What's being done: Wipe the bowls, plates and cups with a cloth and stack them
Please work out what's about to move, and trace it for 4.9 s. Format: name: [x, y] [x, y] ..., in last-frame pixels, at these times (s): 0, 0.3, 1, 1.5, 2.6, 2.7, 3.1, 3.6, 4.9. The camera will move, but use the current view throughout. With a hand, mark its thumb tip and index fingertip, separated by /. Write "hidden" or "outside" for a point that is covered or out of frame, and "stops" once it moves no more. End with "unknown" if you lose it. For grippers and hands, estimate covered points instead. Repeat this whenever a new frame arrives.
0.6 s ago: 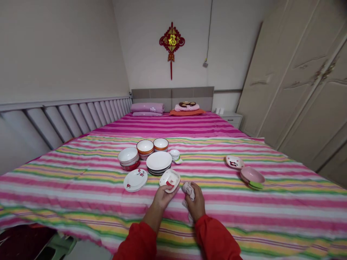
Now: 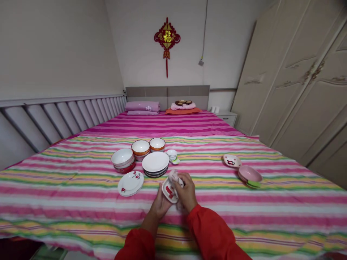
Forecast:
pale pinkish-grey cloth: [175, 179] [166, 188] [174, 181] [175, 180] [181, 190] [186, 188] [189, 183] [174, 180] hidden
small square dish with red cartoon print: [171, 191] [173, 185] [171, 190] [170, 189] [177, 180] [179, 187] [178, 188] [179, 191] [176, 188]
left hand: [162, 182]/[171, 178] [163, 183]/[171, 180] [164, 183]/[171, 179] [163, 182]/[172, 179] [164, 182]/[175, 181] [169, 186]/[174, 183] [171, 187]/[172, 183] [169, 187]/[174, 182] [167, 182]/[173, 177]
right hand: [176, 182]/[175, 180] [169, 198]/[161, 188] [175, 191]/[169, 184] [173, 198]/[166, 186] [180, 179]/[180, 179] [185, 177]/[184, 179] [191, 172]/[190, 174] [167, 193]/[163, 185] unknown

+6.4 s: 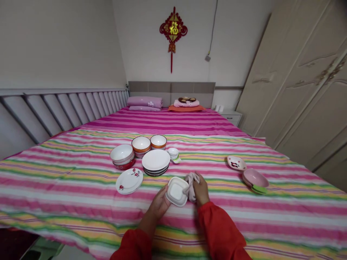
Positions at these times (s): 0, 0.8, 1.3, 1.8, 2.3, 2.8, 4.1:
pale pinkish-grey cloth: [191, 185] [168, 193] [173, 197] [170, 189] [171, 186] [173, 188] [198, 192]
small square dish with red cartoon print: [177, 191] [171, 187] [169, 191] [168, 191] [169, 193] [169, 193] [167, 188]
left hand: [168, 185]/[171, 183] [164, 183]/[172, 179] [163, 181]/[171, 181] [164, 181]/[171, 181] [165, 181]/[171, 180] [164, 181]/[171, 181] [160, 181]/[166, 177]
right hand: [189, 178]/[188, 173] [166, 193]/[165, 187] [178, 198]/[171, 197] [175, 189]/[169, 186] [176, 187]/[167, 175] [179, 194]/[171, 187] [175, 190]/[181, 200]

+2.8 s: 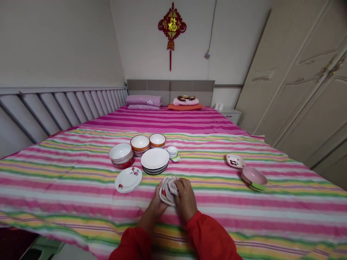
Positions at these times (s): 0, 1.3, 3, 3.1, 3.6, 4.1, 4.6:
pale pinkish-grey cloth: [172, 187] [197, 191] [197, 191] [197, 191] [197, 191] [187, 193] [188, 193]
small square dish with red cartoon print: [169, 192] [167, 187] [236, 158] stops
left hand: [163, 180]/[171, 180] [159, 180]/[166, 176] [159, 179]/[170, 176] [159, 179]/[170, 176] [163, 179]/[172, 177] [164, 182]/[172, 180] [128, 179]/[120, 179]
right hand: [178, 193]/[170, 186] [175, 189]/[180, 199] [233, 156]/[228, 160] [231, 157]/[226, 161] [224, 159]/[221, 164] [184, 194]/[188, 183] [184, 194]/[189, 184]

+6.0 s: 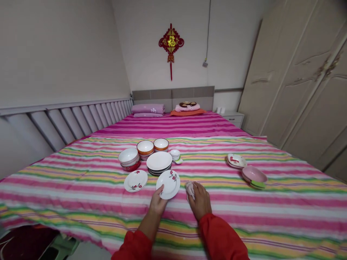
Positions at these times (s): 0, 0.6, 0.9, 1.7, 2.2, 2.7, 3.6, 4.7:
pale pinkish-grey cloth: [190, 190] [182, 185] [164, 189] [170, 177] [178, 192] [172, 181] [179, 182] [167, 181]
white plate with red flowers: [168, 184] [173, 187] [175, 187] [176, 188] [176, 189] [174, 191] [175, 181] [178, 190]
left hand: [165, 184]/[167, 179] [161, 182]/[173, 178] [161, 183]/[173, 179] [163, 183]/[172, 178] [165, 183]/[177, 181] [164, 182]/[174, 177] stops
right hand: [190, 192]/[191, 183] [183, 188]/[184, 178] [166, 194]/[160, 183] [169, 187]/[163, 176] [178, 201]/[174, 186] [175, 183]/[171, 172] [181, 185]/[176, 177] [170, 183]/[165, 180]

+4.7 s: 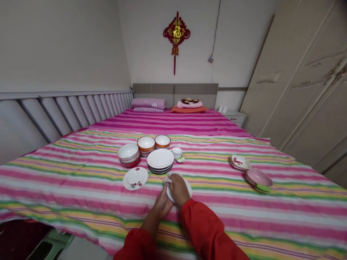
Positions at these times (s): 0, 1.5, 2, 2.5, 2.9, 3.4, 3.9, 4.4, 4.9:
pale pinkish-grey cloth: [168, 181] [176, 197] [175, 180] [183, 202] [171, 185] [174, 187] [177, 190] [189, 176] [175, 188]
white plate with red flowers: [179, 189] [180, 192] [179, 194] [179, 189] [180, 190] [178, 191] [175, 181] [177, 188] [177, 186]
left hand: [168, 184]/[174, 178] [169, 184]/[180, 185] [169, 183]/[176, 180] stops
right hand: [171, 182]/[166, 180] [182, 208]/[172, 195] [178, 182]/[172, 175] [185, 208]/[183, 193] [169, 187]/[165, 179] unknown

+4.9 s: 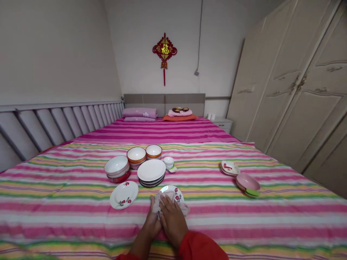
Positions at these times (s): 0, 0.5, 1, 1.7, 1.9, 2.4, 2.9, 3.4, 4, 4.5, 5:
pale pinkish-grey cloth: [168, 202] [176, 203] [170, 198] [170, 211] [166, 208] [179, 204] [176, 214] [187, 209] [190, 213] stops
white plate with red flowers: [170, 199] [171, 203] [170, 204] [170, 202] [171, 201] [169, 203] [169, 202] [165, 200] [170, 199] [221, 181] [224, 185]
left hand: [156, 196]/[168, 192] [161, 196]/[171, 192] [160, 195]/[168, 189] [159, 197]/[172, 196] [158, 196]/[168, 190] [163, 196]/[170, 191] [163, 197]/[168, 194] [154, 196]/[160, 190] [154, 196]/[164, 190] [156, 196]/[164, 190] [160, 197]/[165, 192]
right hand: [161, 214]/[157, 200] [178, 211]/[172, 199] [169, 198]/[164, 186] [170, 218]/[166, 202] [166, 207]/[160, 193] [180, 189]/[177, 186] [177, 200]/[176, 194] [190, 195]/[199, 185] [179, 195]/[181, 208] [222, 183]/[223, 192] [220, 188]/[223, 192]

